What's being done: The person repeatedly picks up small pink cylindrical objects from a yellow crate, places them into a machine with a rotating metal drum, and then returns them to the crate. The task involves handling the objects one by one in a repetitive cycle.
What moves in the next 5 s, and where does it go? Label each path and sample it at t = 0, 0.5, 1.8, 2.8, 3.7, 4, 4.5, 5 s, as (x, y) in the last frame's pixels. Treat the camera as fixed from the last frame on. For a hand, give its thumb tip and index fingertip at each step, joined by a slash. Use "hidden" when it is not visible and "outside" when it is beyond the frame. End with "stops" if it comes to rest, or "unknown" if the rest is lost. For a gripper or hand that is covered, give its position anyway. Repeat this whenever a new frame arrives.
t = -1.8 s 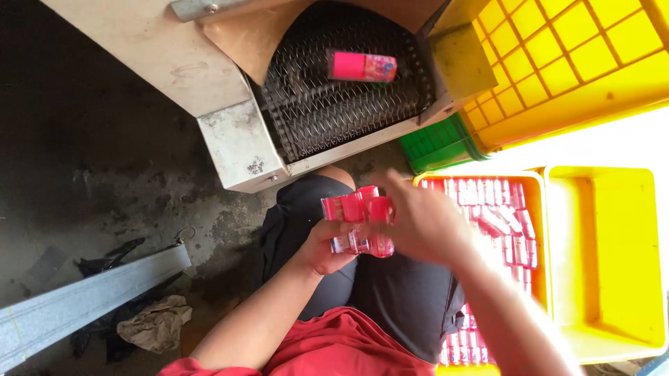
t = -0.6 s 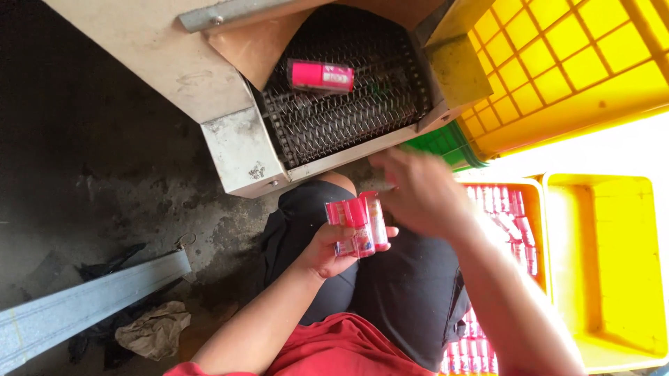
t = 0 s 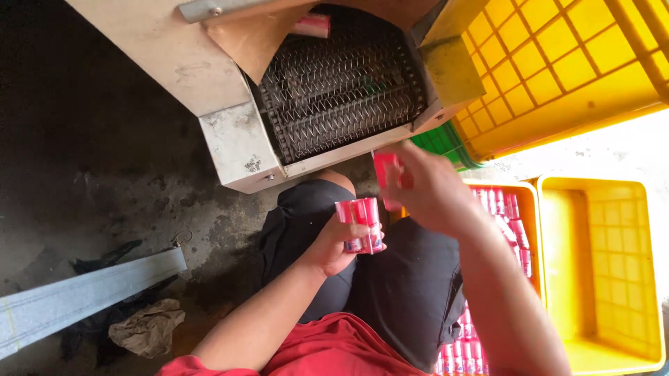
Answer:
small pink bottle: (388, 175) (341, 88) hidden hidden hidden hidden hidden hidden
small pink bottle: hidden hidden (327, 80) (324, 25) hidden hidden hidden hidden
small pink bottle: hidden hidden hidden (360, 112) (318, 24) (318, 24) hidden hidden
small pink bottle: hidden hidden hidden (359, 214) (368, 205) (378, 138) (356, 70) hidden
left hand: (367, 232)/(365, 210) (362, 232)/(368, 212) (369, 224)/(370, 194) (360, 208)/(362, 191) (369, 211)/(359, 193) (369, 209)/(352, 181) (377, 213)/(373, 188) (445, 216)/(437, 204)
right hand: (388, 177)/(383, 160) (364, 99)/(353, 72) (339, 71)/(312, 44) (373, 118)/(372, 88) (362, 231)/(373, 197) (388, 156)/(390, 129) (413, 114)/(407, 86) (518, 239)/(517, 228)

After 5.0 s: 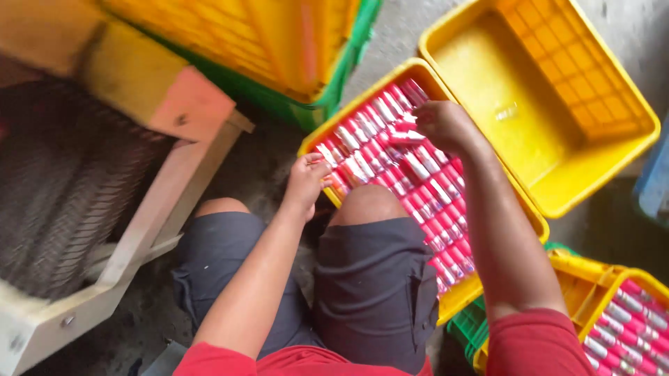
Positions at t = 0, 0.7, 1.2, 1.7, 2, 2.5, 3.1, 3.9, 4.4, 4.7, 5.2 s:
bunch of pink bottles: (350, 136) (350, 136) (346, 138) (343, 138) (344, 141) (347, 144) (271, 201) (106, 332) (80, 327) (73, 327) (108, 320)
small pink bottle: hidden hidden hidden hidden hidden hidden hidden (56, 254) outside outside outside
left hand: (330, 166)/(321, 155) (346, 152)/(311, 159) (334, 146)/(304, 163) (351, 125)/(339, 142) (360, 126)/(338, 148) (346, 139)/(343, 142) (239, 192)/(266, 166) (51, 339)/(106, 270) (33, 340)/(87, 271) (14, 339)/(74, 264) (64, 325)/(99, 263)
right hand: (420, 132)/(415, 120) (374, 118)/(392, 102) (372, 115)/(383, 108) (344, 146)/(351, 132) (344, 153)/(350, 138) (354, 150)/(352, 134) (288, 222)/(283, 145) (101, 280)/(87, 212) outside outside (151, 303)/(144, 249)

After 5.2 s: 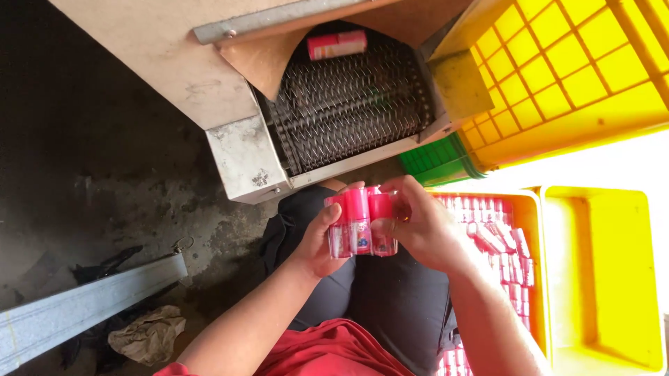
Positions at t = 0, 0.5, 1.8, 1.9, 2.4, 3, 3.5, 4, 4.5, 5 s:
bunch of pink bottles: (358, 221) (354, 224) (350, 217) (347, 216) (351, 220) (353, 223) (343, 220) (346, 220) (341, 220) (340, 216)
small pink bottle: (383, 222) (389, 112) hidden hidden hidden hidden hidden hidden hidden hidden
small pink bottle: hidden hidden (321, 110) (313, 110) (318, 67) hidden hidden hidden hidden hidden
small pink bottle: hidden hidden hidden hidden (381, 210) (390, 126) (357, 84) (355, 43) hidden hidden
small pink bottle: hidden hidden hidden hidden hidden hidden hidden (368, 211) (364, 147) (324, 97)
left hand: (333, 204)/(356, 180) (324, 205)/(361, 180) (322, 202)/(347, 183) (318, 200)/(343, 181) (334, 203)/(363, 179) (329, 204)/(362, 180) (323, 205)/(353, 177) (340, 202)/(351, 177) (330, 196)/(345, 179) (326, 192)/(344, 176)
right hand: (369, 230)/(380, 193) (388, 136)/(393, 82) (348, 118)/(310, 77) (344, 110)/(312, 78) (371, 232)/(382, 176) (384, 146)/(383, 96) (376, 108)/(365, 61) (367, 229)/(366, 183) (360, 152)/(358, 110) (346, 157)/(344, 113)

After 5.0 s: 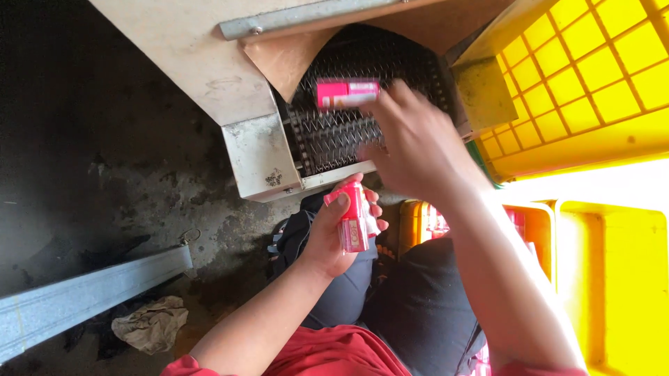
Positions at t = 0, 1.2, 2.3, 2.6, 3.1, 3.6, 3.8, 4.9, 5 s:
bunch of pink bottles: (353, 217) (371, 213) hidden hidden hidden hidden hidden hidden hidden
small pink bottle: hidden hidden (332, 103) (344, 75) (344, 75) hidden hidden hidden hidden
small pink bottle: hidden hidden (370, 203) (373, 201) (385, 171) (385, 74) (409, 58) hidden hidden
left hand: (342, 192)/(359, 176) (380, 212)/(366, 171) (373, 199)/(359, 173) (373, 198)/(359, 176) (392, 191)/(364, 160) (416, 209)/(403, 181) (454, 222)/(448, 202) (434, 239)/(405, 225) (436, 237)/(404, 225)
right hand: (364, 157)/(366, 112) (402, 147)/(404, 118) (359, 102)/(327, 79) (389, 212)/(398, 171) (402, 195)/(403, 170) (438, 103)/(428, 65) (558, 216)/(546, 203) (459, 237)/(483, 223) (452, 234)/(475, 222)

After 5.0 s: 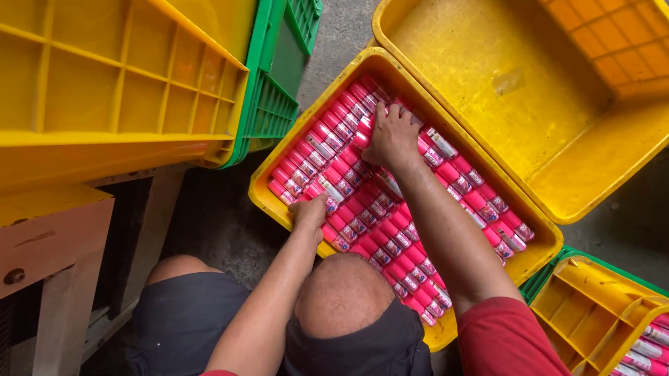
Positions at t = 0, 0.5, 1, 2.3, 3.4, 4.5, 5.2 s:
bunch of pink bottles: (334, 180) (333, 181) (338, 185) outside outside outside outside
left hand: (332, 193)/(297, 206) (331, 196)/(314, 196) (340, 191)/(337, 182) outside outside outside outside
right hand: (364, 154)/(383, 106) (359, 174)/(368, 144) (342, 194)/(346, 164) outside outside outside outside

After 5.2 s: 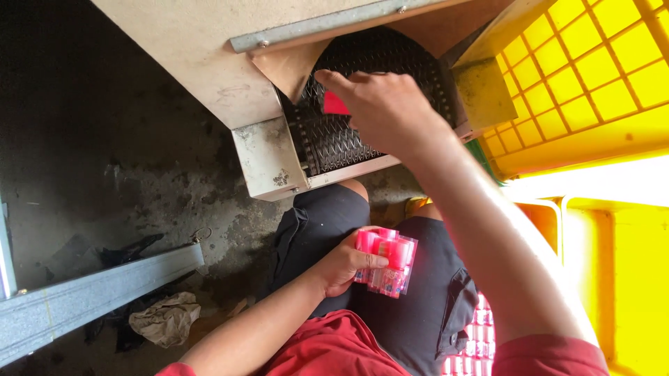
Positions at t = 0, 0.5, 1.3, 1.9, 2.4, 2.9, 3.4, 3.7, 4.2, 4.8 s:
bunch of pink bottles: (385, 261) (385, 258) (370, 258) (368, 255) (371, 255) (369, 239) (370, 236) (361, 236) (354, 220) (353, 212)
small pink bottle: (337, 102) (339, 85) hidden hidden hidden hidden hidden hidden hidden hidden
small pink bottle: hidden hidden (407, 236) (377, 91) (379, 50) hidden hidden hidden hidden hidden
small pink bottle: hidden hidden (444, 225) (383, 164) (336, 117) (372, 78) (372, 78) (372, 78) hidden hidden
small pink bottle: hidden hidden hidden hidden hidden (390, 231) (414, 221) (411, 132) (384, 76) (373, 40)
left hand: (382, 263)/(391, 233) (394, 261)/(389, 230) (376, 258)/(382, 229) (366, 256)/(383, 230) (371, 250)/(380, 233) (372, 240)/(377, 220) (377, 237)/(375, 217) (369, 231)/(363, 217) (362, 226)/(364, 192) (365, 201)/(364, 178)
right hand: (352, 110)/(322, 64) (401, 266)/(414, 224) (399, 253)/(415, 203) (406, 95)/(396, 82) (351, 127)/(347, 100) (393, 224)/(396, 185) (394, 237)/(408, 191) (400, 151)/(404, 108) (385, 129)/(392, 89) (383, 159)/(382, 117)

